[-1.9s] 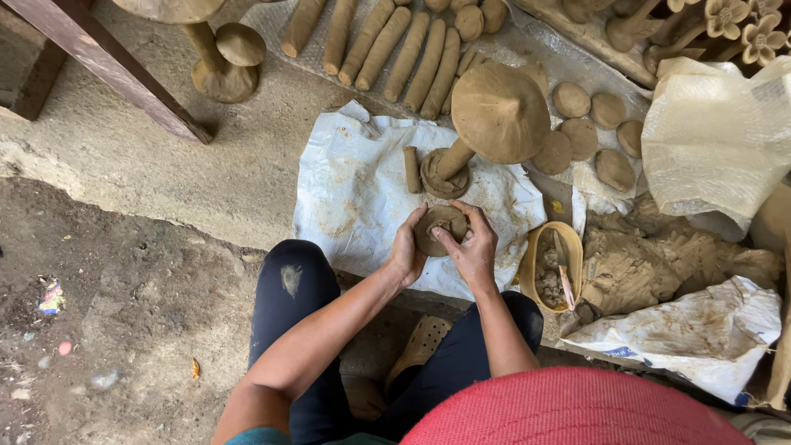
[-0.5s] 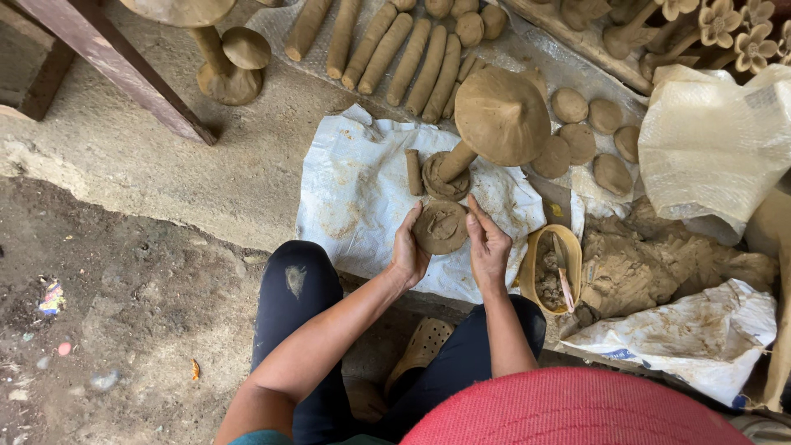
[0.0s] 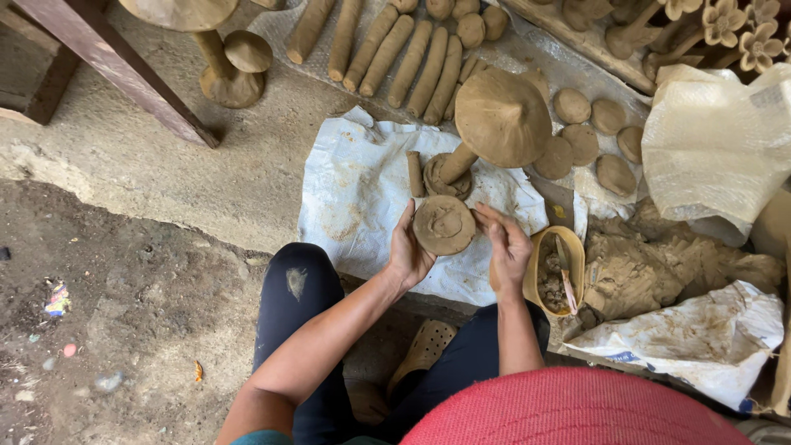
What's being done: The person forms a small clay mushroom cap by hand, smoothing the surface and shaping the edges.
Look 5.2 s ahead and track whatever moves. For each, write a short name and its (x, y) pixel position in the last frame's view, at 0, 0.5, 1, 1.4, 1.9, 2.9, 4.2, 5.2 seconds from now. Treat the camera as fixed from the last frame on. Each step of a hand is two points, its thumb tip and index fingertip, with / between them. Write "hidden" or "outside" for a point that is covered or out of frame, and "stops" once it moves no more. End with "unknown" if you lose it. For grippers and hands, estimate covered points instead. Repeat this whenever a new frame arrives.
small round clay mushroom cap: (444, 225) (442, 228) (446, 234) (447, 236) (451, 245) (443, 242) (449, 235) (451, 239)
left hand: (410, 203)/(445, 201) (414, 209)/(448, 209) (421, 209)/(453, 215) (423, 211)/(455, 219) (431, 216)/(461, 228) (426, 215)/(456, 221) stops
right hand: (489, 223)/(486, 207) (453, 254)/(468, 210) (465, 251)/(474, 220) (470, 247)/(476, 226) (486, 239)/(485, 233) (456, 262)/(462, 248) (448, 245)/(449, 236) (460, 243)/(477, 213)

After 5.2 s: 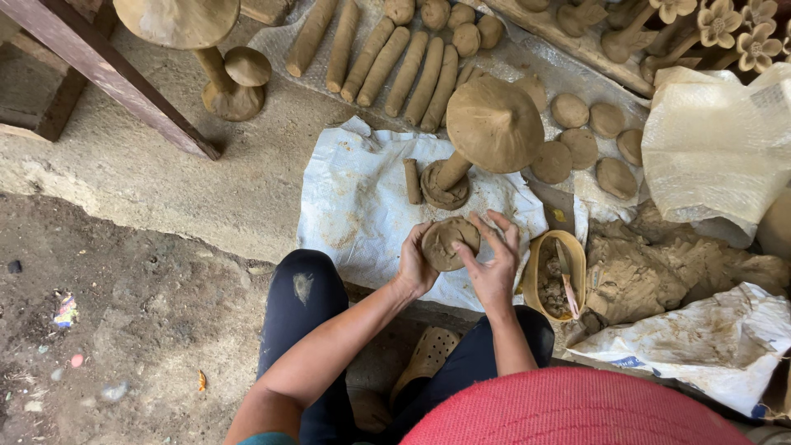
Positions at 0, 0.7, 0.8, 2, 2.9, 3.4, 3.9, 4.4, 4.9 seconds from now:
small round clay mushroom cap: (450, 244) (444, 240) (443, 238) (452, 238) (454, 271) (450, 266) (446, 254) (451, 245) (457, 247)
left hand: (425, 223)/(451, 221) (420, 218)/(448, 216) (417, 217)/(447, 214) (428, 218)/(455, 216) (447, 233)/(470, 247) (443, 228)/(467, 243) (431, 222)/(459, 233) (428, 222)/(458, 214) (440, 229)/(469, 221)
right hand: (459, 247)/(474, 217) (464, 241)/(466, 221) (455, 251)/(454, 236) (444, 254)/(454, 221) (477, 299)/(465, 243) (472, 290)/(474, 253) (465, 278)/(471, 269) (456, 247)/(482, 217) (470, 244)/(480, 221)

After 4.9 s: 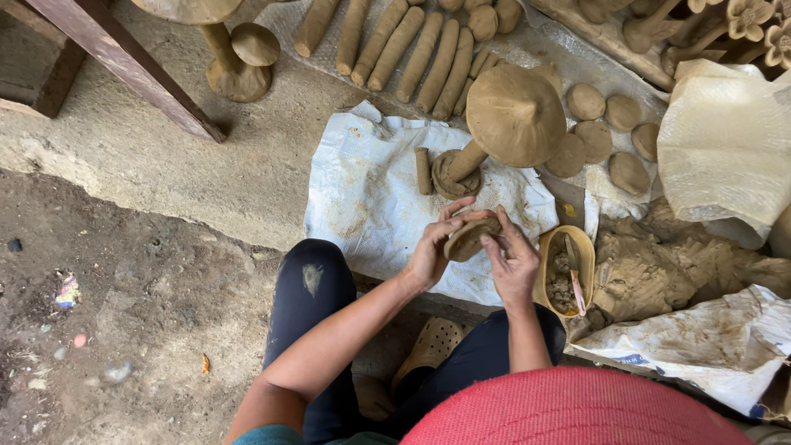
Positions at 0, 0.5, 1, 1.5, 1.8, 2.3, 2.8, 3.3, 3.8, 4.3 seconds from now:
small round clay mushroom cap: (471, 239) (471, 247) (466, 241) (462, 238) (462, 239) (389, 188) (386, 182) (435, 219) (449, 227) (450, 227)
short clay stem: (424, 171) (424, 171) (424, 171) (424, 171) (424, 171) (424, 171) (459, 199) (494, 227) (495, 226) (472, 226)
left hand: (455, 219)/(485, 213) (456, 218)/(480, 225) (448, 216)/(472, 222) (442, 214)/(468, 217) (443, 212)/(468, 214) (360, 172)/(376, 168) (389, 183)/(379, 170) (434, 222)/(432, 211) (445, 226)/(437, 216) (441, 232)/(434, 220)
right hand: (485, 237)/(496, 214) (475, 235)/(486, 214) (460, 240)/(475, 210) (471, 234)/(484, 207) (475, 238)/(485, 210) (434, 209)/(441, 191) (410, 172)/(419, 160) (493, 242)/(502, 212) (490, 233)/(499, 216) (469, 238)/(468, 218)

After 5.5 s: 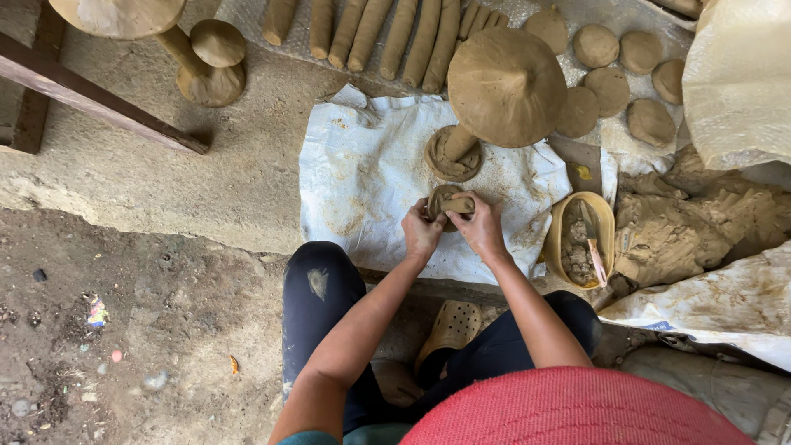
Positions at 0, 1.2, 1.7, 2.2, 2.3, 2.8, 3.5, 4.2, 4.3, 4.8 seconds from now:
small thin clay coil: hidden hidden hidden hidden hidden hidden (600, 305) (429, 317) (440, 315) (493, 305)
left hand: (442, 215)/(432, 204) (440, 214)/(430, 201) (440, 211)/(431, 201) (436, 214)/(414, 197) (432, 212)/(407, 193) (419, 193)/(395, 176) (454, 239)/(462, 222) (448, 289)/(465, 248) (451, 314)/(468, 261) (481, 339)/(487, 291)
right hand: (448, 213)/(454, 198) (447, 214)/(457, 192) (444, 205)/(455, 196) (615, 220)/(614, 213) (683, 246)/(702, 243) (682, 256)/(700, 252) (608, 269)/(603, 267) (504, 288)/(522, 244) (516, 275)/(532, 236) (560, 251)/(573, 233)

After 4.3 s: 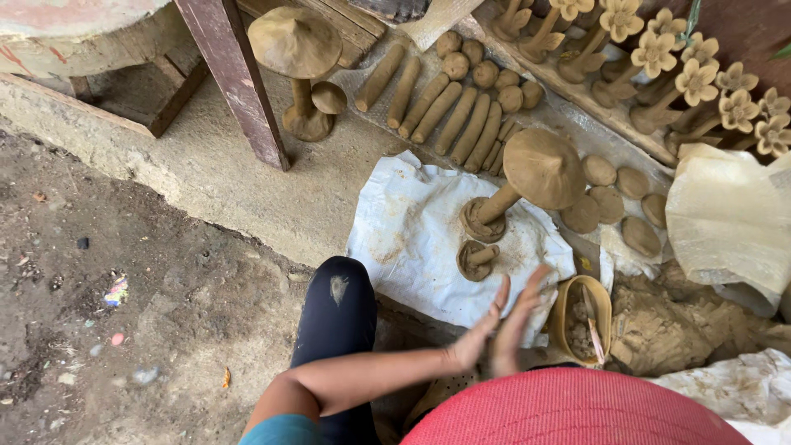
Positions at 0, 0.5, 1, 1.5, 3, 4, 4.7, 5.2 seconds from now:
small thin clay coil: (473, 321) (516, 325) (480, 292) (481, 268) hidden hidden hidden hidden
left hand: (492, 304)/(503, 276) (513, 335)/(515, 307) (485, 304)/(484, 289) (480, 266)/(480, 246) (459, 256)/(473, 232) (468, 266)/(462, 251) (470, 267)/(472, 253) (466, 271)/(467, 238)
right hand: (544, 289)/(555, 268) (575, 287)/(583, 282) (492, 304)/(490, 294) (482, 269)/(487, 267) (482, 274)/(480, 264) (478, 269)/(474, 260) (472, 272)/(476, 258) (469, 271)/(477, 247)

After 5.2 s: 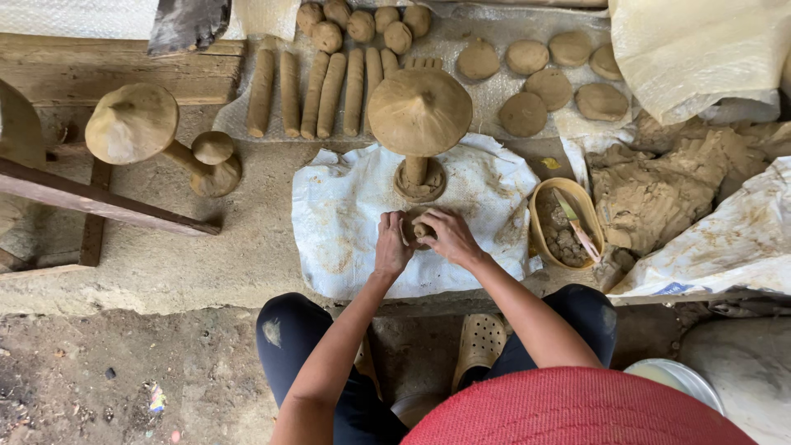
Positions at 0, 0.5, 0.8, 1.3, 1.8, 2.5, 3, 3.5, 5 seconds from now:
small round clay mushroom cap: (418, 229) (415, 245) (403, 246) (405, 250) (412, 251) (406, 245) (407, 245) (417, 269) (411, 299)
short clay stem: (421, 230) (421, 243) (410, 254) (413, 271) (421, 268) (414, 261) (415, 262) (425, 292) (395, 299)
left hand: (421, 243)/(404, 212) (428, 255)/(425, 226) (420, 260)/(414, 228) (419, 272)/(417, 237) (424, 272)/(424, 237) (425, 266)/(416, 230) (424, 265)/(415, 231) (426, 292)/(431, 259) (408, 314)/(441, 279)
right hand: (420, 244)/(417, 218) (428, 254)/(420, 225) (423, 263)/(401, 238) (422, 252)/(422, 221) (428, 243)/(430, 222) (427, 238)/(429, 218) (439, 233)/(437, 210) (426, 268)/(415, 240) (453, 310)/(419, 269)

